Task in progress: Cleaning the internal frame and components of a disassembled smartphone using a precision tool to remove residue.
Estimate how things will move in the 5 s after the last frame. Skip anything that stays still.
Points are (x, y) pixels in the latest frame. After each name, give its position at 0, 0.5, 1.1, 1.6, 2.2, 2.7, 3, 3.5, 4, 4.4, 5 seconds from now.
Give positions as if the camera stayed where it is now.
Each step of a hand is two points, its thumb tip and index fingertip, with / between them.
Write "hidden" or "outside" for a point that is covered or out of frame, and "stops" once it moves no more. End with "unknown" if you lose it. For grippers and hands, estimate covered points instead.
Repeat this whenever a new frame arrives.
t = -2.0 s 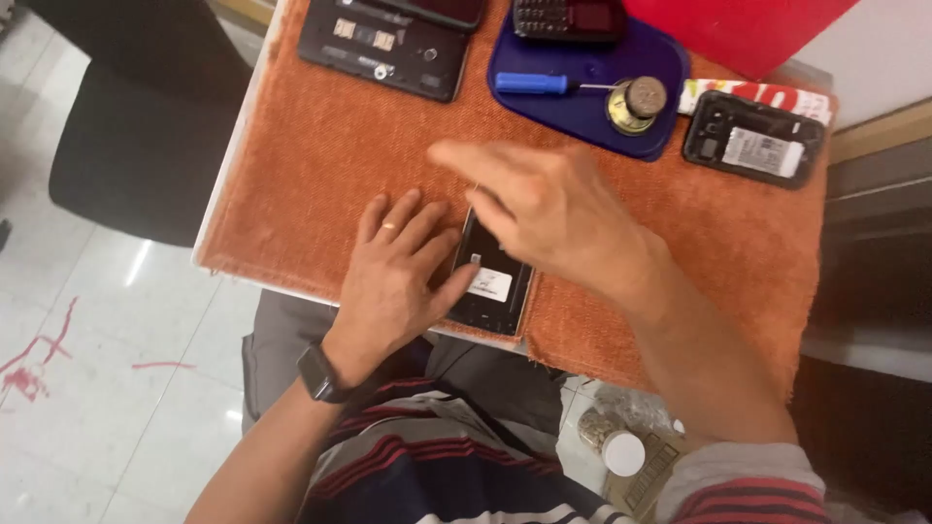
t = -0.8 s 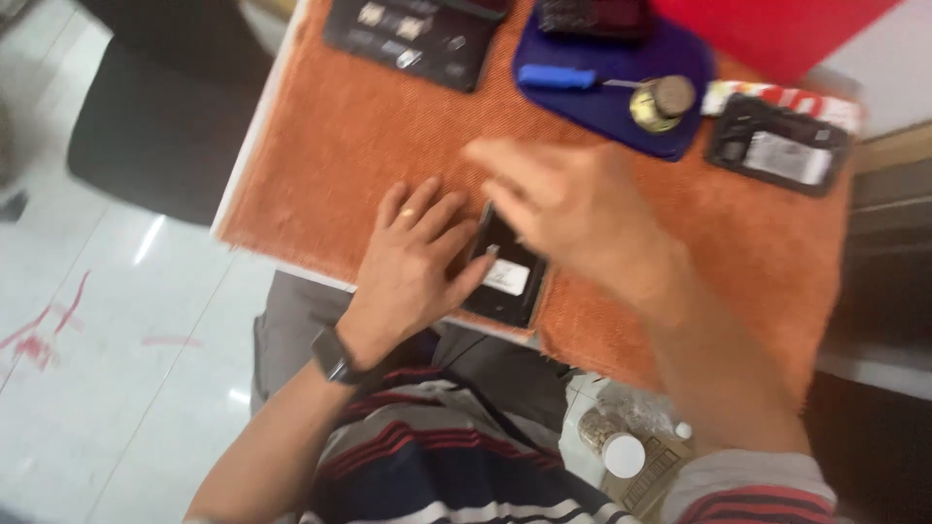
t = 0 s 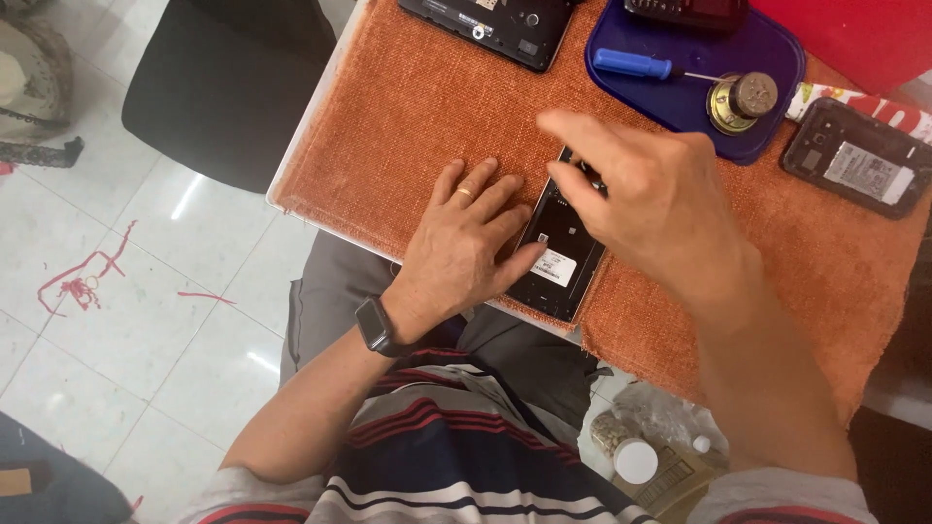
black precision screwdriver: (588, 172) hidden hidden outside (885, 98) (877, 94) (884, 94) (804, 150) (650, 183) (642, 182) (650, 187)
right hand: (556, 156)/(546, 120) (560, 159)/(543, 110) (565, 159)/(559, 123) outside (892, 75)/outside (884, 73)/outside (890, 71)/outside (791, 125)/(860, 66) (631, 167)/(650, 125) (626, 166)/(646, 124) (631, 178)/(651, 130)

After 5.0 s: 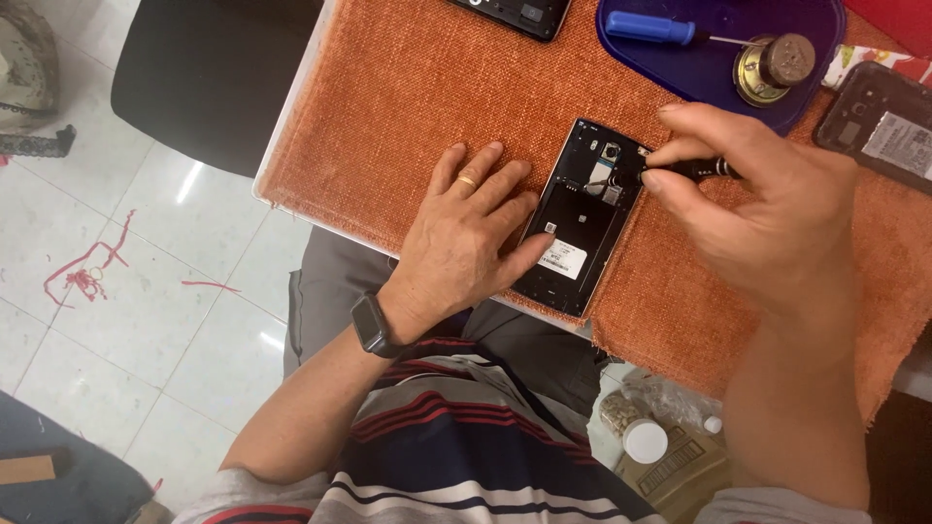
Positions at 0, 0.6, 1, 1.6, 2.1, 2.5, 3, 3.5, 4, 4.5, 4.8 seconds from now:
black precision screwdriver: (667, 173) (654, 176) (646, 178) (655, 173) (647, 177) (666, 169) (657, 172) (643, 181) (620, 171) (635, 166) (639, 161)
left hand: (553, 237)/(535, 202) (553, 237)/(535, 201) (552, 236)/(535, 202) (553, 236)/(535, 202) (555, 234)/(580, 183) (553, 240)/(586, 186) (547, 223)/(570, 196) (549, 224)/(568, 196) (532, 236)/(532, 195) (544, 238)/(533, 208) (545, 240)/(534, 209)
right hand: (646, 163)/(670, 110) (637, 170)/(646, 124) (638, 172)/(634, 131) (642, 170)/(645, 119) (639, 174)/(636, 130) (656, 162)/(657, 117) (645, 160)/(647, 121) (641, 184)/(627, 148) (605, 165)/(594, 121) (631, 162)/(614, 104) (630, 154)/(616, 100)

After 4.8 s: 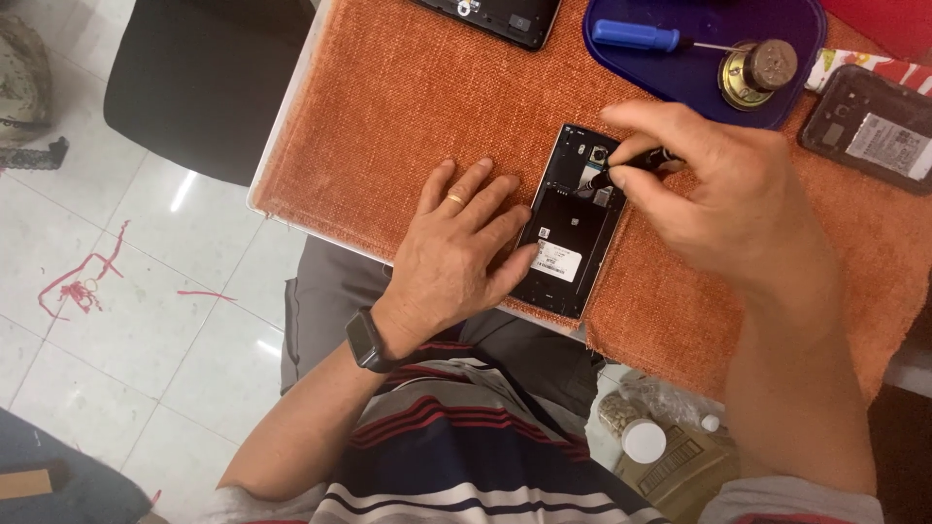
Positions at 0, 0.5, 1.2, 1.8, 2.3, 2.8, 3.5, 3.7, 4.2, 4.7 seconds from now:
black precision screwdriver: (628, 167) (642, 141) (641, 140) (618, 179) (610, 183) stops
left hand: (538, 245)/(526, 215) (535, 248)/(530, 214) (536, 247)/(531, 213) (535, 247)/(532, 213) (535, 245)/(530, 211) (540, 248)/(533, 206) (553, 256)/(528, 205) (548, 251)/(526, 205) stops
right hand: (619, 161)/(604, 109) (632, 133)/(637, 78) (630, 131)/(634, 76) (610, 177)/(607, 146) (610, 174)/(584, 136) (612, 186)/(583, 150) (614, 195)/(592, 157) (612, 189)/(582, 157) (607, 171)/(598, 141) (608, 177)/(594, 127)

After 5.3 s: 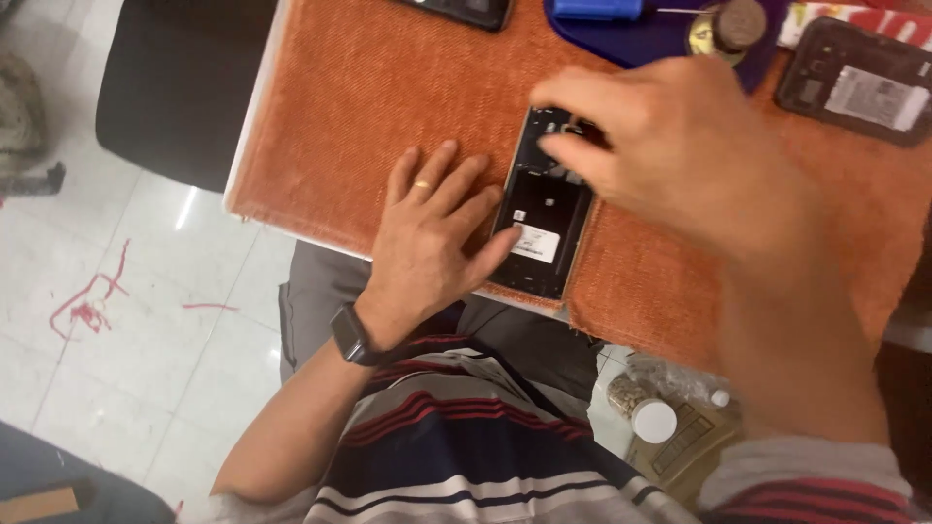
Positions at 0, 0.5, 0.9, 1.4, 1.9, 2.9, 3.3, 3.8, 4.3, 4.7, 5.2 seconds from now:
black precision screwdriver: (575, 134) (582, 148) (567, 151) (567, 151) (574, 151) hidden hidden hidden (568, 161) (567, 144) (572, 148)
right hand: (551, 132)/(544, 108) (572, 144)/(539, 113) (572, 146)/(517, 93) (569, 149)/(535, 95) (562, 150)/(553, 85) (566, 160)/(517, 139) (552, 145)/(540, 107) (556, 163)/(549, 148) (575, 162)/(529, 132) (556, 152)/(545, 115) (560, 145)/(537, 120)

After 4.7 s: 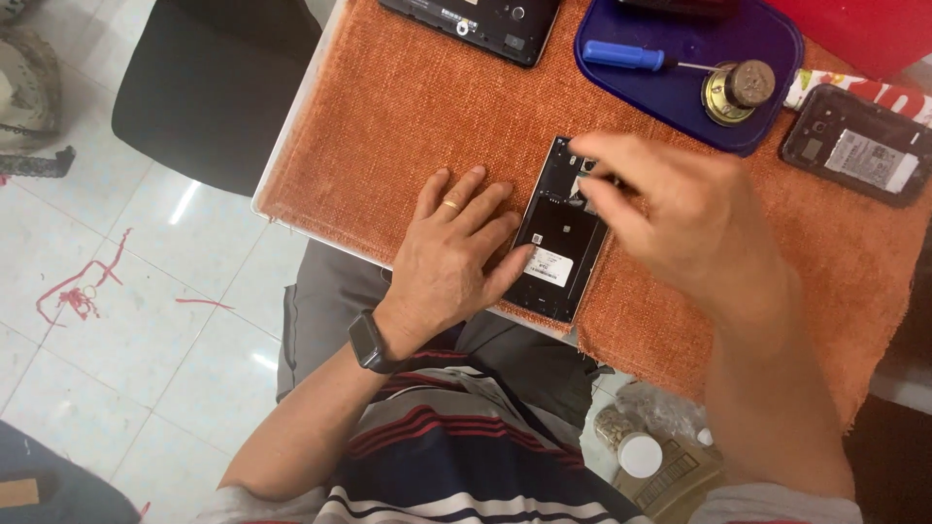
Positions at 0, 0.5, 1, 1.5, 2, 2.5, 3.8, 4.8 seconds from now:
black precision screwdriver: (594, 176) (600, 180) hidden hidden hidden hidden (591, 196) hidden
left hand: (532, 248)/(518, 224) (533, 250)/(520, 221) (538, 247)/(518, 219) (547, 262)/(524, 197) (551, 260)/(528, 196) (547, 266)/(529, 222) (534, 250)/(526, 209) (529, 241)/(524, 199)
right hand: (582, 182)/(577, 148) (588, 176)/(570, 151) (584, 183)/(561, 154) (580, 190)/(553, 160) (584, 190)/(560, 168) (590, 195)/(557, 166) (593, 190)/(557, 166) (599, 179)/(558, 156)

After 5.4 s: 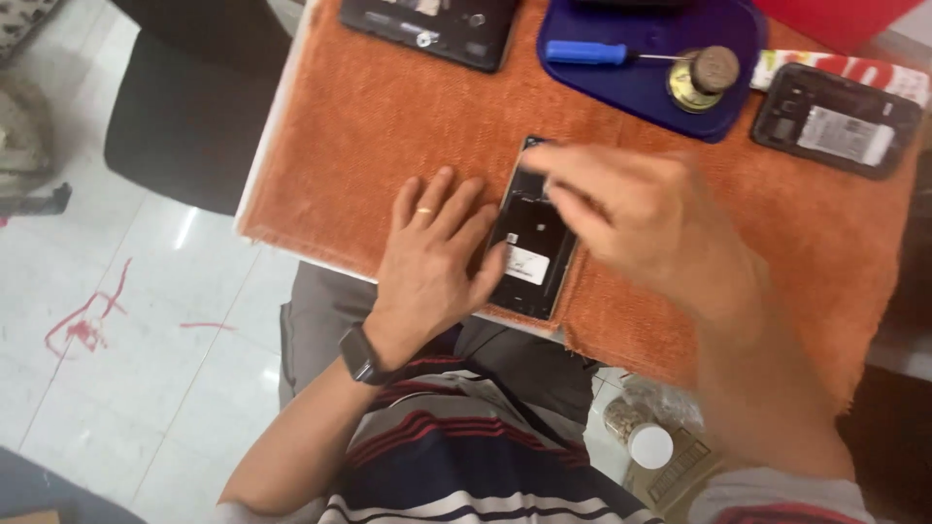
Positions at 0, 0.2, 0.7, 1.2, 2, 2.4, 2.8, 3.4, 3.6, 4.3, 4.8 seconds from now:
right hand: (557, 188)/(528, 160) (557, 189)/(524, 163) (568, 170)/(530, 138) (555, 182)/(516, 145) (559, 181)/(518, 144) (548, 177)/(533, 146) (553, 172)/(519, 145) (553, 189)/(514, 156) (558, 173)/(519, 153) (541, 170)/(534, 147) (547, 183)/(520, 154)

